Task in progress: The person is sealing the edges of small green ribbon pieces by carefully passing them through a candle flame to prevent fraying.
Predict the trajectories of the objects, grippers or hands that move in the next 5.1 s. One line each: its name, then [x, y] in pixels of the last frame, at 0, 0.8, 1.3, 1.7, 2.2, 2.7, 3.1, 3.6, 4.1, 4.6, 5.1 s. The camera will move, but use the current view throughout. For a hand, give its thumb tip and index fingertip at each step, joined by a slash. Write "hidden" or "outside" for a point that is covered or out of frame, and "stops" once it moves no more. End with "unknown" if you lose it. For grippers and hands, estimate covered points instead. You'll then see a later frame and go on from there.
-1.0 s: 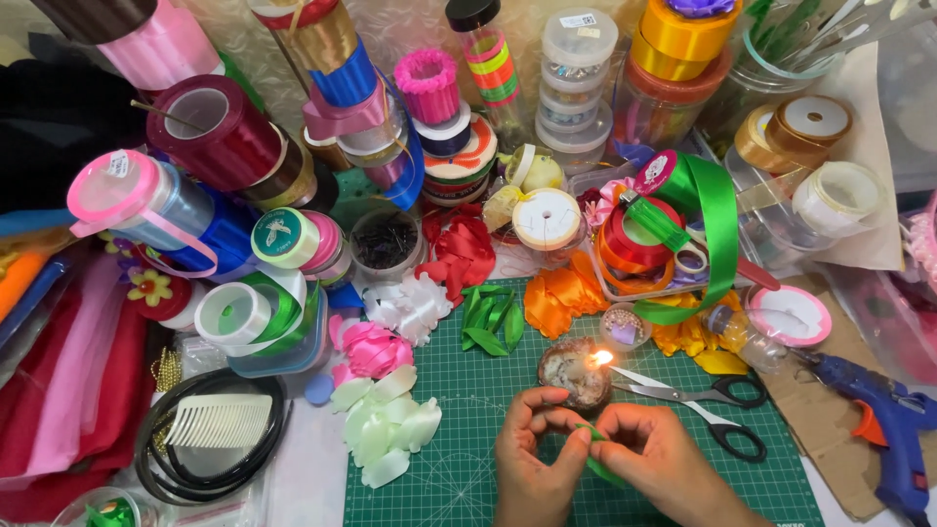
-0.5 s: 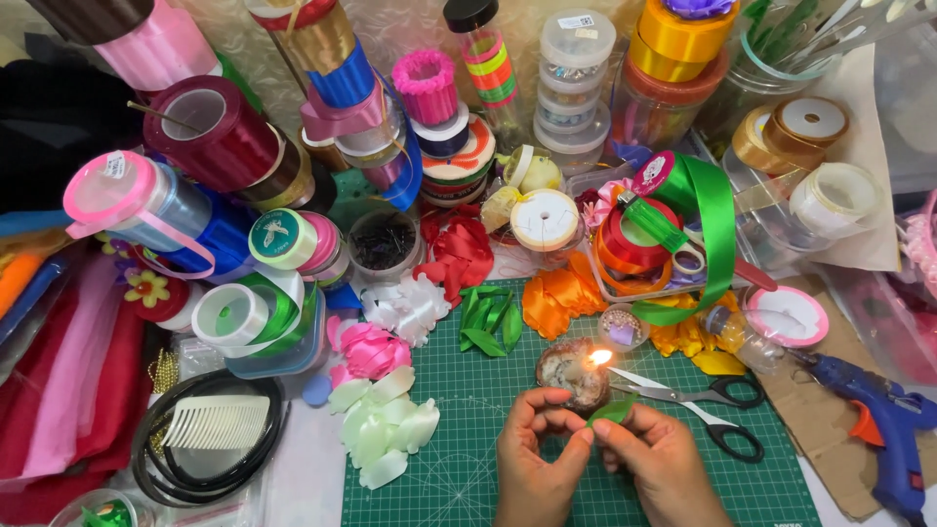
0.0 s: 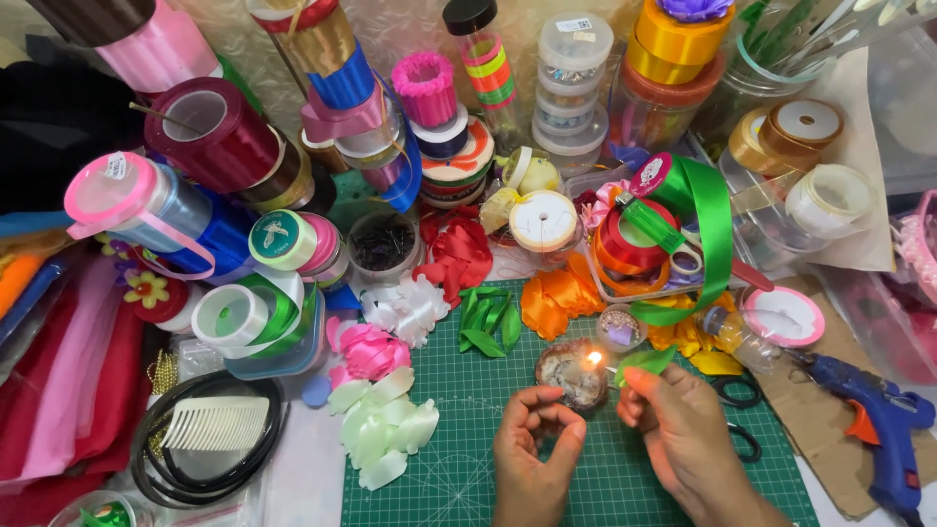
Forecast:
green ribbon leaf: [646, 363] [631, 342] [626, 356] [613, 382] [593, 435] [633, 376] [621, 342] [615, 345] [611, 359] [609, 378] [604, 393]
right hand: [626, 373]/[640, 387] [609, 351]/[629, 370] [604, 363]/[606, 366] [595, 392]/[604, 406] [584, 449]/[597, 461] [630, 383]/[634, 395] [616, 352]/[618, 364] [609, 356]/[614, 369] [605, 369]/[612, 391] [607, 384]/[611, 403] [602, 404]/[611, 421]

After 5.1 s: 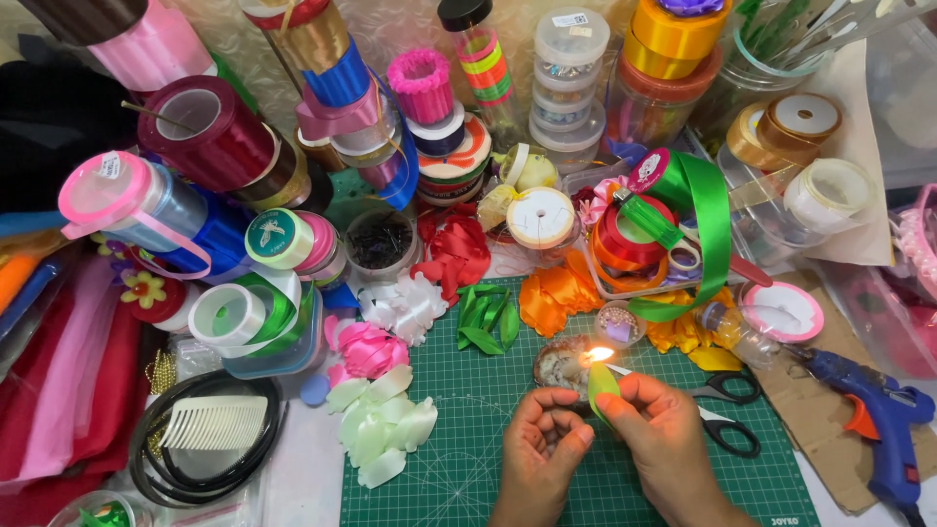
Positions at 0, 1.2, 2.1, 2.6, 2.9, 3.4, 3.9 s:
green ribbon leaf: [603, 389] [604, 387] [667, 373] [689, 428] [692, 412] [653, 390] [648, 377]
left hand: [589, 430]/[576, 400] [589, 430]/[578, 401] [542, 413]/[534, 402] unknown
right hand: [601, 400]/[610, 417] [601, 399]/[616, 419] [660, 380]/[663, 387] [676, 442]/[669, 445] [672, 430]/[672, 420] [653, 390]/[642, 376] [646, 383]/[646, 375]

